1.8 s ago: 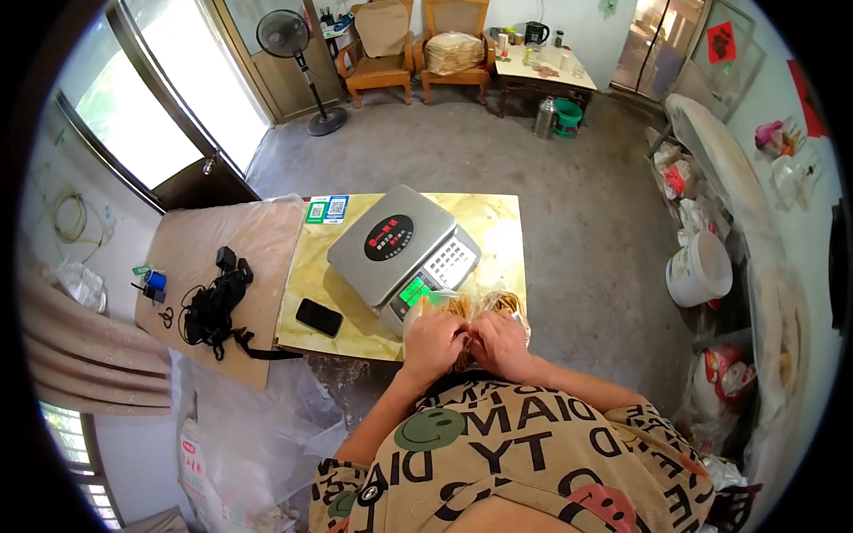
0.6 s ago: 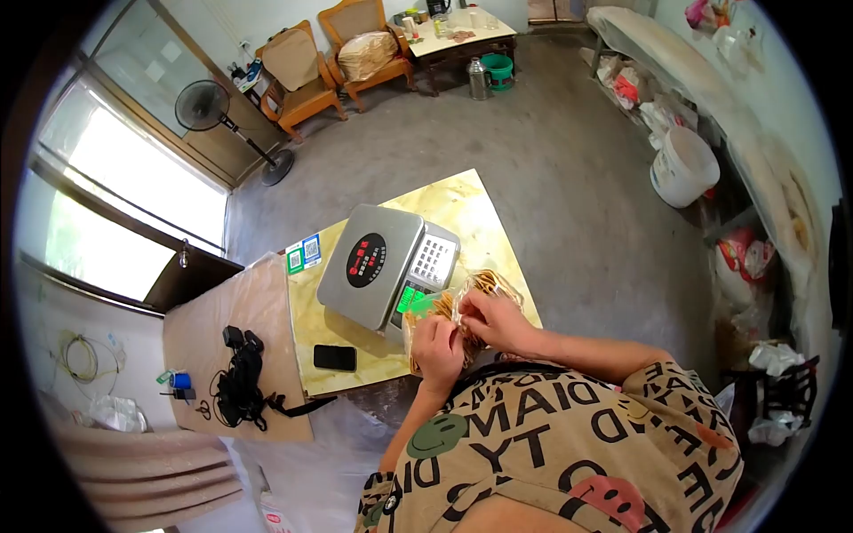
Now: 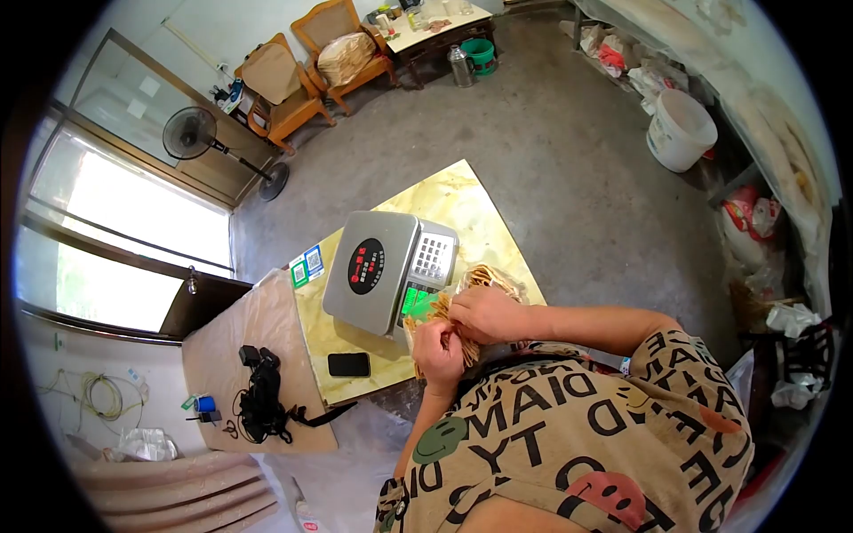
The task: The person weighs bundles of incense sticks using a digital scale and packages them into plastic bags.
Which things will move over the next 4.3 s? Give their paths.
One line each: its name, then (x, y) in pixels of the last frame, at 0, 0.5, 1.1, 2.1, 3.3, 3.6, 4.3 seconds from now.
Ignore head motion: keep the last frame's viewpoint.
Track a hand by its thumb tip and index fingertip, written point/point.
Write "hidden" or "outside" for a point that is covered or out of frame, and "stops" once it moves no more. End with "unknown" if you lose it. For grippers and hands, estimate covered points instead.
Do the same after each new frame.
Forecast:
plastic-wrapped bundle of tan sticks: (464, 306) (464, 304) (468, 311) (473, 310) (468, 309) (411, 300) (342, 285)
left hand: (448, 326)/(447, 325) (453, 326)/(451, 323) (453, 325)/(452, 324) (461, 330)/(456, 323) (457, 368)/(402, 348) (390, 333)/(365, 334) (336, 322)/(324, 324)
right hand: (461, 326)/(461, 317) (463, 322)/(464, 313) (459, 313)/(457, 303) (466, 324)/(456, 314) (518, 304)/(494, 274) (434, 270)/(429, 240) (334, 300)/(317, 286)

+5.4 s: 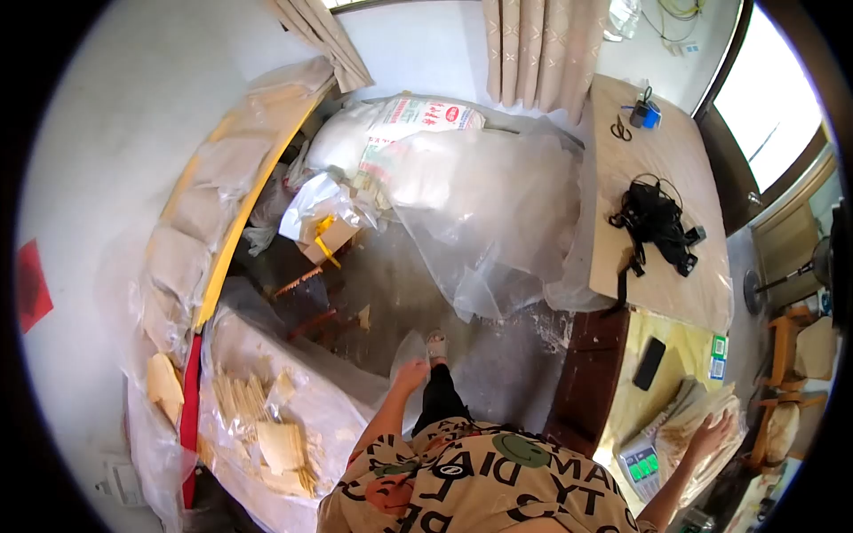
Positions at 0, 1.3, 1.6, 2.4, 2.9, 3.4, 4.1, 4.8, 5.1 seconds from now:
thin clear plastic bag: hidden (353, 205) (352, 208) (314, 153) (309, 181) (300, 193) (379, 164) (483, 237) (554, 292)
crumpled clear plastic bags: (340, 207) (341, 202) (343, 203) (279, 160) (273, 211) (293, 236) (331, 208) (331, 208) hidden
left hand: (428, 360)/(425, 362) (347, 214)/(346, 215) (345, 209)/(345, 213) (265, 146)/(267, 144) (251, 204)/(247, 197) (277, 210)/(276, 208) (373, 166)/(375, 163) (511, 223)/(520, 214) (558, 328)/(556, 328)
right hand: (707, 410)/(719, 405) (410, 228)/(418, 233) (414, 230)/(422, 233) (309, 185)/(316, 172) (293, 187)/(297, 191) (302, 183)/(307, 188) (390, 154)/(393, 159) (522, 274)/(524, 271) (557, 336)/(553, 343)

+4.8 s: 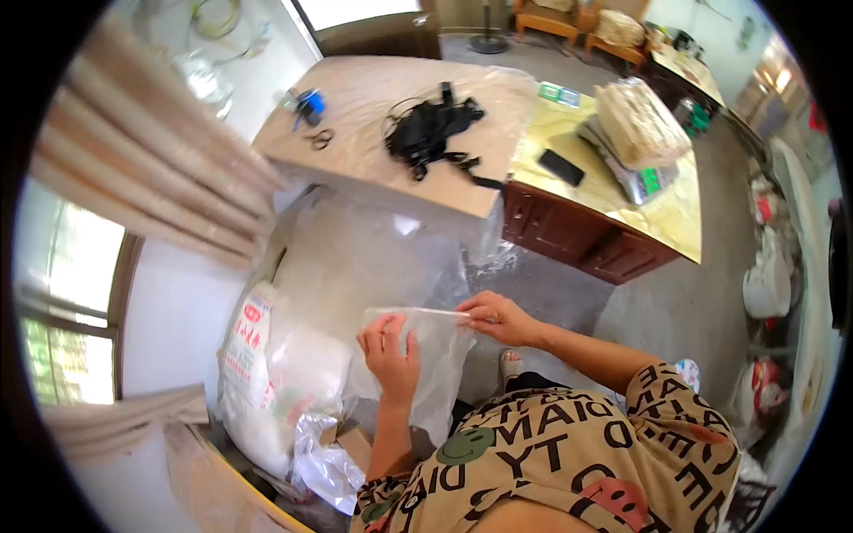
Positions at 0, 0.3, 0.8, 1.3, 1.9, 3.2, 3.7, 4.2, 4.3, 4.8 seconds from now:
thin clear plastic bag: (420, 362) (489, 281) (552, 235) (597, 210) (657, 174) (629, 88) (624, 177) (596, 199) (596, 201) (586, 220)
left hand: (409, 327)/(402, 316) (528, 283)/(526, 284) (553, 228)/(550, 232) (521, 206)/(517, 200) (651, 163)/(654, 167) (566, 99)/(564, 96) (637, 209)/(615, 200) (601, 241)/(583, 222) (593, 243)/(575, 224) (603, 252)/(584, 225)
right hand: (468, 321)/(463, 316) (535, 284)/(541, 289) (565, 230)/(567, 242) (668, 211)/(665, 208) (675, 194)/(674, 181) (673, 110)/(669, 102) (655, 206)/(645, 194) (623, 223)/(617, 223) (621, 222)/(617, 223) (602, 245)/(585, 233)

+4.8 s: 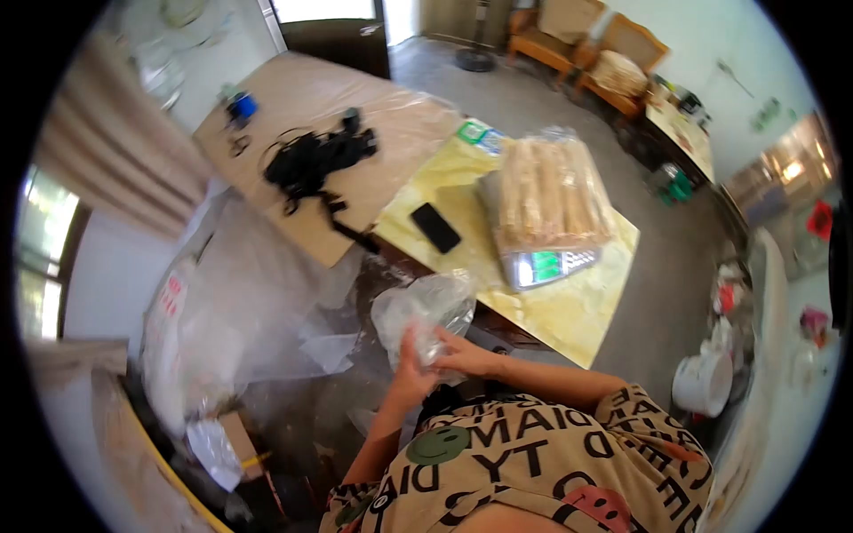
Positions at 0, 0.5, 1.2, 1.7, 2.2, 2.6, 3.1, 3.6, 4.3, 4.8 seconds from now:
thin clear plastic bag: (424, 317) (343, 426) (249, 518) (206, 486) (192, 462) (221, 451) (226, 446) (212, 438) hidden hidden
small cardboard box: (233, 448) (233, 448) (233, 448) (233, 448) (233, 448) (233, 448) (233, 448) (219, 447) (242, 479) (240, 511)
flat stack of white plastic bags: (211, 452) (211, 452) (211, 452) (211, 452) (211, 452) (211, 452) (211, 452) (214, 445) (257, 481) hidden
left hand: (437, 365)/(418, 324) (325, 447)/(327, 433) (263, 523)/(254, 521) (201, 480)/(203, 482) (197, 468)/(194, 464) (219, 446)/(220, 445) (230, 462)/(228, 463) (210, 443)/(197, 442) (250, 483)/(249, 480) (249, 485)/(243, 486)
right hand: (428, 361)/(419, 333) (367, 420)/(361, 415) (247, 495)/(242, 495) (208, 479)/(209, 480) (176, 415)/(173, 405) (192, 406)/(185, 393) (230, 442)/(234, 445) (226, 443)/(226, 444) (227, 463)/(228, 453) (241, 430)/(245, 428)

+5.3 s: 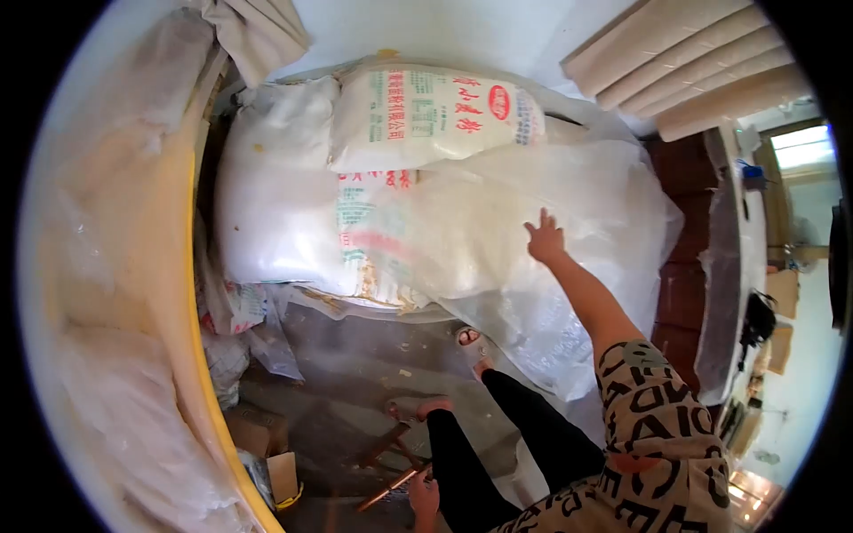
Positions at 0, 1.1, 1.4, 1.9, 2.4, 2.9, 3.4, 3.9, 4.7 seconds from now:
large translucent plastic bag: (546, 253) (527, 267) (574, 323) (567, 400) (633, 421) (685, 411) (697, 375) (691, 377) (551, 162)
left hand: (434, 477)/(425, 471) (470, 433)/(462, 423) (493, 418)/(471, 396) (556, 454)/(522, 428) (661, 487)/(666, 465) (661, 488)/(674, 487) (686, 416)/(707, 364) (743, 409)/(745, 387) (623, 164)/(613, 132)
right hand: (535, 238)/(529, 219) (596, 310)/(610, 304) (628, 371)/(634, 370) (625, 455)/(620, 452) (652, 532)/(640, 527) (710, 459)/(697, 447) (737, 412)/(725, 401) (743, 393)/(735, 383) (701, 431)/(694, 428)

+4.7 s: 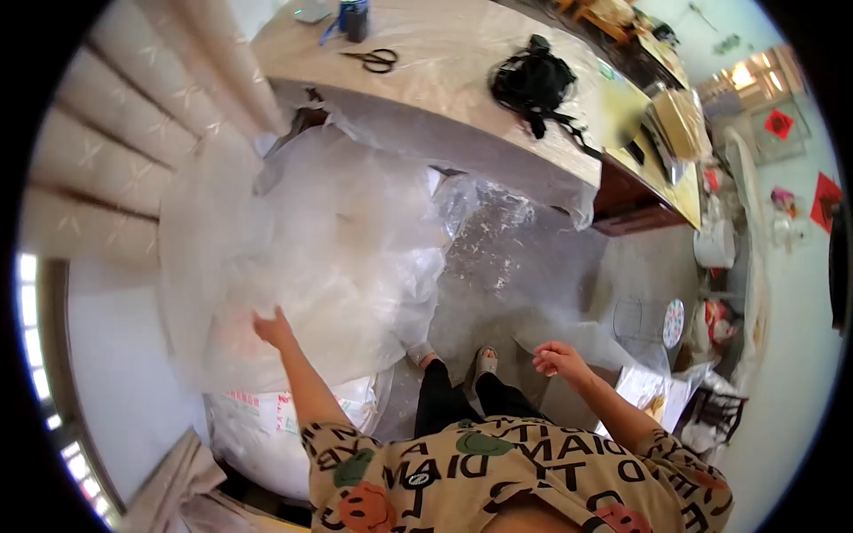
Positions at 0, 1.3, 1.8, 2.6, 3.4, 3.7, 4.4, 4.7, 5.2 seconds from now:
large translucent plastic bag: (287, 273) (331, 261) stops
shiny clear plastic bag: (456, 203) (456, 203) (450, 211) (440, 225) (487, 217) (534, 204) (406, 166) (480, 175) (597, 195)
left hand: (277, 303)/(251, 308) (486, 255)/(484, 242) (433, 229)/(433, 225) (425, 228)/(429, 219) (469, 227)/(466, 225) (489, 190)/(486, 187) (368, 180)/(369, 180) (429, 168)/(434, 164) (575, 131)/(591, 138)
right hand: (543, 348)/(536, 348) (554, 364)/(554, 361) (544, 335)/(543, 332) (539, 331)/(537, 329) (537, 334)/(537, 332) (540, 351)/(539, 350) (587, 309)/(583, 307) (586, 294)/(583, 291) (595, 258)/(605, 222)

